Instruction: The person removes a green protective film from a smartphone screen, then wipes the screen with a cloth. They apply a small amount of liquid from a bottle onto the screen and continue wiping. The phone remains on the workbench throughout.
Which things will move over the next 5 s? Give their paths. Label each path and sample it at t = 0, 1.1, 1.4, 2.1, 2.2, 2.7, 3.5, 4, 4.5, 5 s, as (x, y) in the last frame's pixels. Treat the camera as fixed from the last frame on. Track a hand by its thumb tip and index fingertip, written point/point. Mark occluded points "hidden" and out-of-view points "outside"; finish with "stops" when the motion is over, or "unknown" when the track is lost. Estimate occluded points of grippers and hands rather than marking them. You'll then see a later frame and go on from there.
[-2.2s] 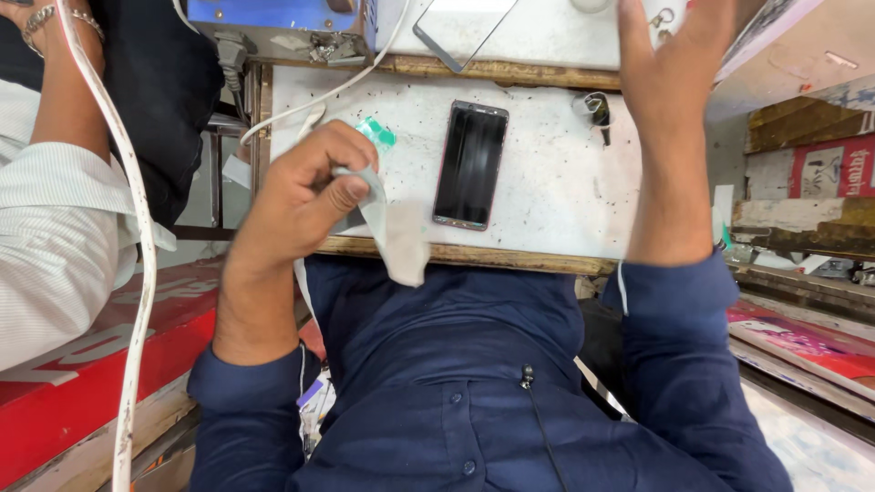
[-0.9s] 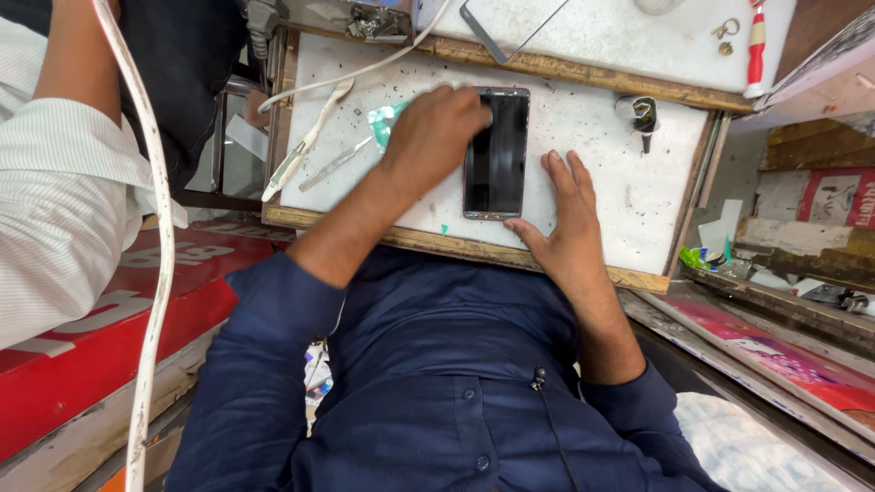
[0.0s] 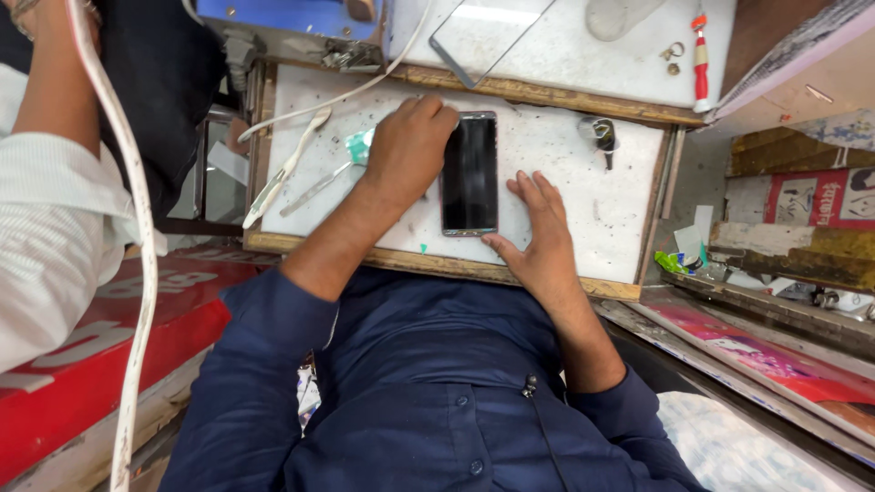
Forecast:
small grey cleaning cloth: hidden (430, 245) (443, 195) (404, 219) (398, 222) hidden hidden (447, 176) (437, 189) (428, 265)
left hand: (438, 137)/(449, 130) (442, 199)/(456, 191) (445, 162)/(458, 152) (462, 203)/(472, 196) (464, 233)/(472, 226) (479, 184)/(482, 181) (483, 224)/(484, 219) (460, 137)/(470, 132) (451, 158)/(462, 153) (441, 227)/(455, 220)

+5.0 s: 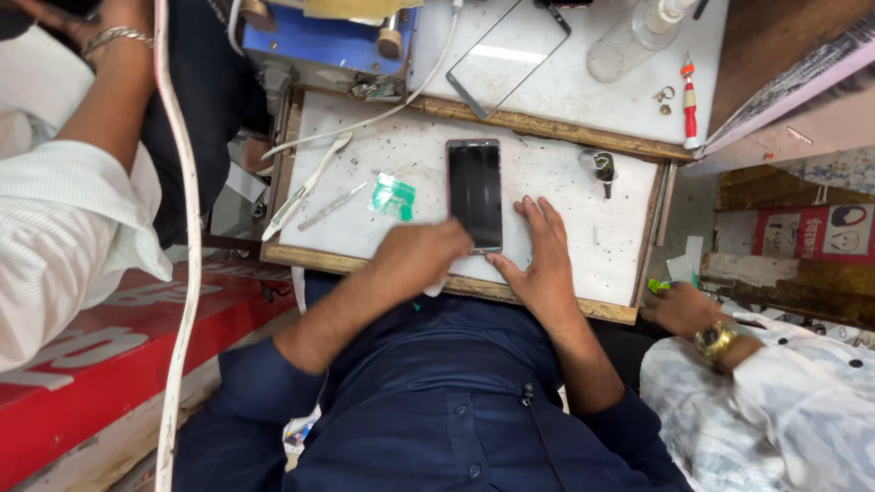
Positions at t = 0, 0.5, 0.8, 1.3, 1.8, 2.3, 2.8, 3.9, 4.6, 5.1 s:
small grey cleaning cloth: (435, 284) hidden hidden hidden hidden (467, 200) (465, 203) (465, 298) (496, 252) (487, 244)
left hand: (449, 249)/(462, 242) (448, 219)/(450, 216) (450, 215)/(455, 211) (459, 259)/(472, 249) (465, 209)/(478, 204) (477, 167)/(487, 161) (474, 177)/(482, 176) (477, 254)/(478, 244) (470, 259)/(475, 241) (461, 239)/(464, 230)
right hand: (491, 259)/(527, 200) (489, 261)/(524, 202) (489, 260)/(524, 202) (489, 261)/(522, 204) (489, 260)/(525, 203) (488, 255)/(525, 195) (483, 252)/(516, 193) (480, 264)/(487, 256) (484, 260)/(490, 239) (485, 243)/(481, 227)

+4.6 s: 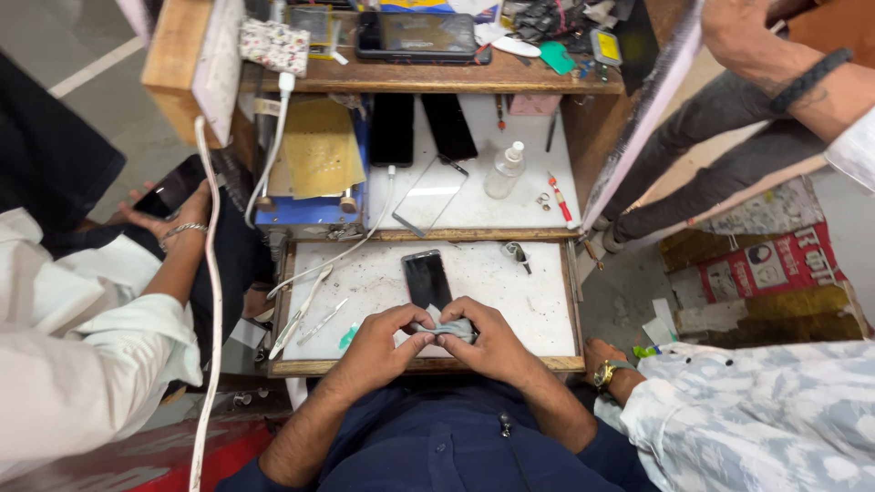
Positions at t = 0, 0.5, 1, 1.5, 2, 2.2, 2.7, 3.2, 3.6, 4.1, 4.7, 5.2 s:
small grey cleaning cloth: (450, 329) (443, 326) (432, 315) (434, 320) (426, 319) (426, 313) (428, 320) (430, 310) (433, 307) (449, 226) (508, 147) (500, 147)
left hand: (429, 337)/(431, 324) (421, 325)/(423, 318) (416, 314)/(423, 292) (420, 317)/(421, 312) (425, 310)/(427, 304) (421, 306)/(420, 291) (420, 307)/(428, 294) (418, 304)/(421, 290) (418, 296)/(416, 288) (432, 190)/(431, 186) (506, 140)/(509, 136) (501, 142)/(501, 139)
right hand: (443, 338)/(445, 322) (441, 326)/(437, 315) (449, 308)/(443, 303) (445, 301)/(442, 297) (426, 322)/(429, 296) (430, 312)/(434, 302) (431, 317)/(443, 310) (434, 310)/(439, 307) (441, 304)/(439, 295) (499, 216)/(508, 191) (501, 180)/(519, 145) (499, 178)/(512, 147)

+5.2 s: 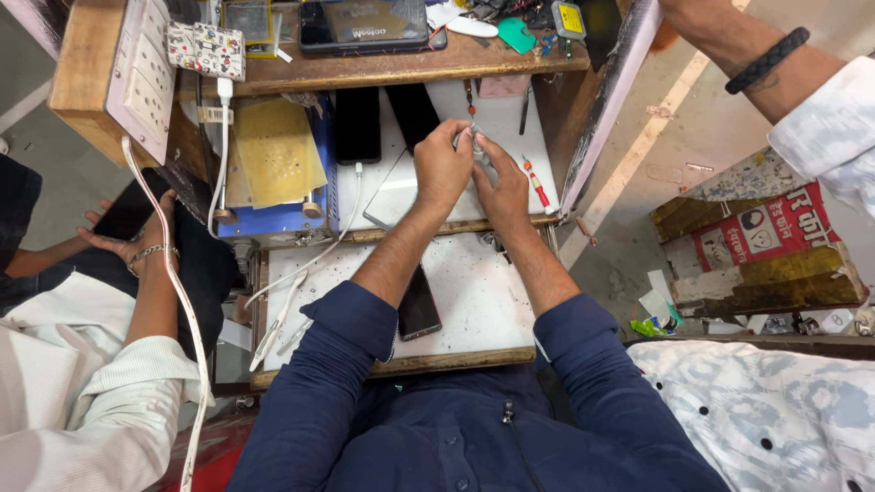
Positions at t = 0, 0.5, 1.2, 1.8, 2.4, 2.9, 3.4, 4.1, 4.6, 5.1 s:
small grey cleaning cloth: (468, 134) (467, 134) (367, 285) (416, 331) hidden hidden hidden hidden hidden (415, 259)
left hand: (467, 128)/(468, 125) (469, 121)/(473, 118) (382, 283)/(378, 282) (405, 319)/(415, 309) (404, 317)/(404, 311) (402, 337)/(407, 328) (402, 296)/(412, 288) (416, 321)/(427, 313) (410, 266)/(419, 261) (412, 278)/(420, 274)
right hand: (470, 166)/(479, 133) (469, 163)/(483, 127) (466, 273)/(459, 257) (448, 310)/(441, 291) (430, 337)/(435, 289) (429, 339)/(435, 291) (432, 342)/(435, 287) (456, 306)/(454, 272) (457, 300)/(452, 272) (464, 297)/(458, 273)

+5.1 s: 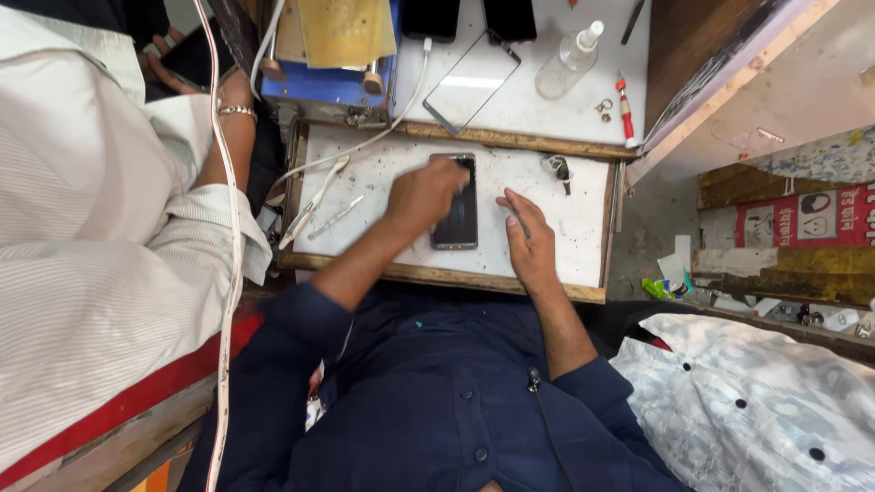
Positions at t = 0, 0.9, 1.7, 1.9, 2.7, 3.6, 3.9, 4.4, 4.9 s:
small grey cleaning cloth: (463, 167) hidden hidden hidden hidden (433, 170) (434, 209) (431, 175) hidden
left hand: (456, 187)/(466, 185) (449, 176)/(461, 173) (441, 217)/(452, 214) (437, 230)/(449, 228) (432, 205)/(441, 199) (431, 169)/(436, 167) (432, 213)/(433, 215) (429, 178)/(429, 178) (433, 245)/(439, 243)
right hand: (509, 218)/(508, 191) (510, 215)/(506, 189) (462, 259)/(471, 199) (460, 257)/(471, 197) (462, 250)/(475, 193) (463, 250)/(476, 194) stops

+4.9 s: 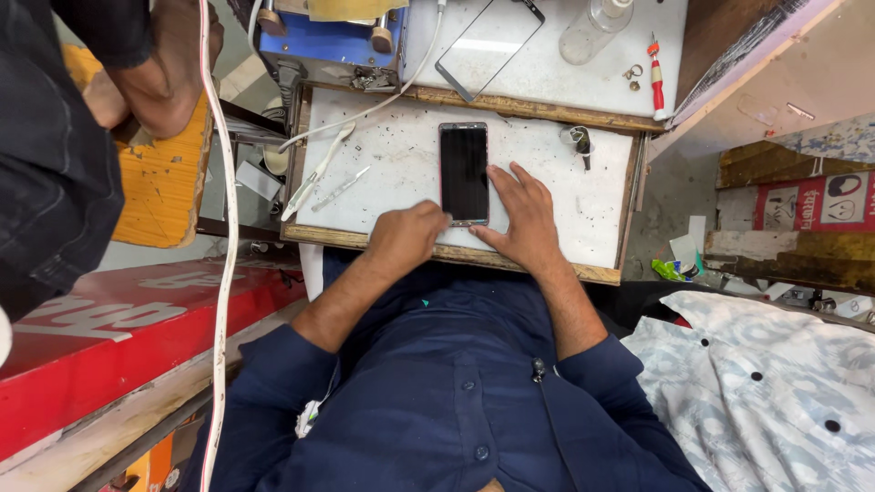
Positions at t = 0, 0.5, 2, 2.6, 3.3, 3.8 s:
left hand: (439, 219)/(446, 217) (457, 186)/(468, 183) (439, 219)/(446, 219) (450, 216)/(464, 209) (472, 215)/(477, 211) (477, 224)/(486, 216)
right hand: (473, 232)/(491, 168) (476, 232)/(498, 165) (475, 233)/(505, 161) (474, 233)/(504, 161) (478, 231)/(507, 158) (479, 238)/(481, 196)

